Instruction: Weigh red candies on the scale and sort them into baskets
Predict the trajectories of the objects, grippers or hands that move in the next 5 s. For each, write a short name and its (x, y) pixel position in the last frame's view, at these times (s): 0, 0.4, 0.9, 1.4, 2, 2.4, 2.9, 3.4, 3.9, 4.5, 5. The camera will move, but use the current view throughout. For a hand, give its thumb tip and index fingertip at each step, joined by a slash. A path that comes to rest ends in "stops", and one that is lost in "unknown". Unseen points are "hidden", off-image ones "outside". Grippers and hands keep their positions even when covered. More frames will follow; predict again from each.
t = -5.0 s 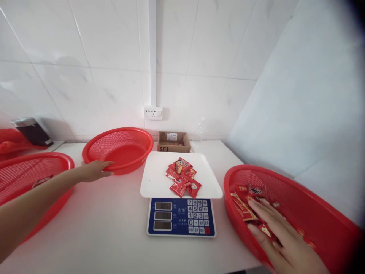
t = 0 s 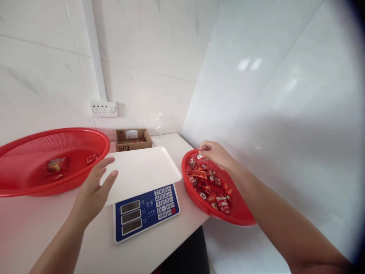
pair of small red candies: (203, 151) (150, 164) (144, 165) stops
red and yellow snack packet: hidden hidden hidden hidden (199, 171) (175, 159) (129, 182) (134, 184) (132, 184) (127, 185) (127, 185)
bunch of red and white candies: hidden hidden hidden hidden hidden hidden hidden hidden (199, 167) (196, 153) (164, 165)
right hand: (200, 152)/(200, 152) (154, 152)/(156, 142) unknown

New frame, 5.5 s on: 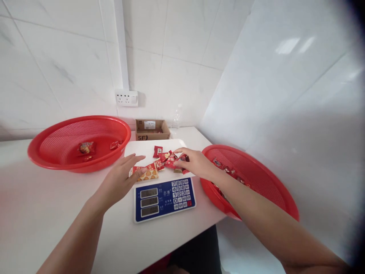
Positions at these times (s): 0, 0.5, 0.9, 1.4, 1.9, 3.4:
red and yellow snack packet: (146, 173) (146, 173) (151, 170) (149, 166) (146, 161) (146, 161)
left hand: (145, 168)/(144, 157) (144, 167)/(143, 161) (146, 172)/(148, 168) (154, 162)/(160, 162) (175, 167)/(176, 165) (125, 206)/(127, 207)
right hand: (174, 163)/(173, 155) (230, 186)/(229, 177) (234, 197)/(235, 188) (233, 199)/(233, 190) stops

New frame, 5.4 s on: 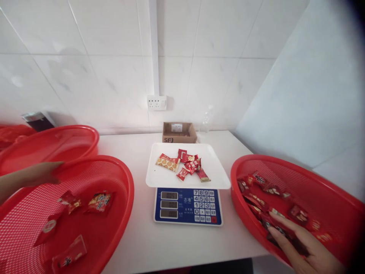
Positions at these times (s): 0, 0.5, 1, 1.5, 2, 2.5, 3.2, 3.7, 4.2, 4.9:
red plastic basket: hidden (102, 142) (113, 143) stops
red and yellow snack packet: (168, 161) (168, 161) (168, 161) (172, 168) (176, 173) (132, 149) stops
bunch of red and white candies: (192, 165) (192, 165) (192, 165) (191, 163) (190, 150) (135, 123) (131, 151) (131, 151) hidden hidden
two small red and gold candies: (194, 174) (194, 174) (194, 174) (194, 174) (194, 174) (194, 174) (214, 176) (178, 137) hidden hidden

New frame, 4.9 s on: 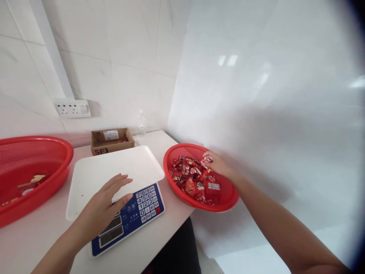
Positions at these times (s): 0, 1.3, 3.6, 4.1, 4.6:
red candy with white label: (207, 160) (144, 163) stops
plain red square packet: (212, 185) (112, 179) (105, 177) stops
left hand: (129, 193)/(132, 181) (107, 191)/(113, 188) (95, 184)/(100, 175) (97, 185)/(101, 176) (104, 190)/(109, 179)
right hand: (203, 163)/(203, 159) (207, 196)/(199, 172) unknown

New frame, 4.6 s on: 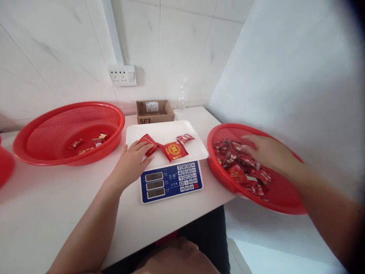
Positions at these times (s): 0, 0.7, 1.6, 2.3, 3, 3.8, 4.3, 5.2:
red packet with gold emblem: (173, 151) (169, 144) (236, 173) (236, 173) (236, 173) hidden hidden hidden
red printed candy packets: hidden hidden hidden (217, 142) (210, 123) (174, 149) stops
left hand: (151, 155)/(154, 146) (150, 155)/(154, 146) (151, 156)/(153, 146) (151, 156)/(153, 146) (151, 157)/(153, 146) (145, 148)/(149, 142) (131, 139)/(137, 135) (153, 155)/(155, 146)
right hand: (242, 145)/(240, 139) (178, 147)/(174, 146) (215, 150)/(216, 140) (212, 150)/(212, 142) (219, 126)/(217, 125) (196, 136)/(192, 130) unknown

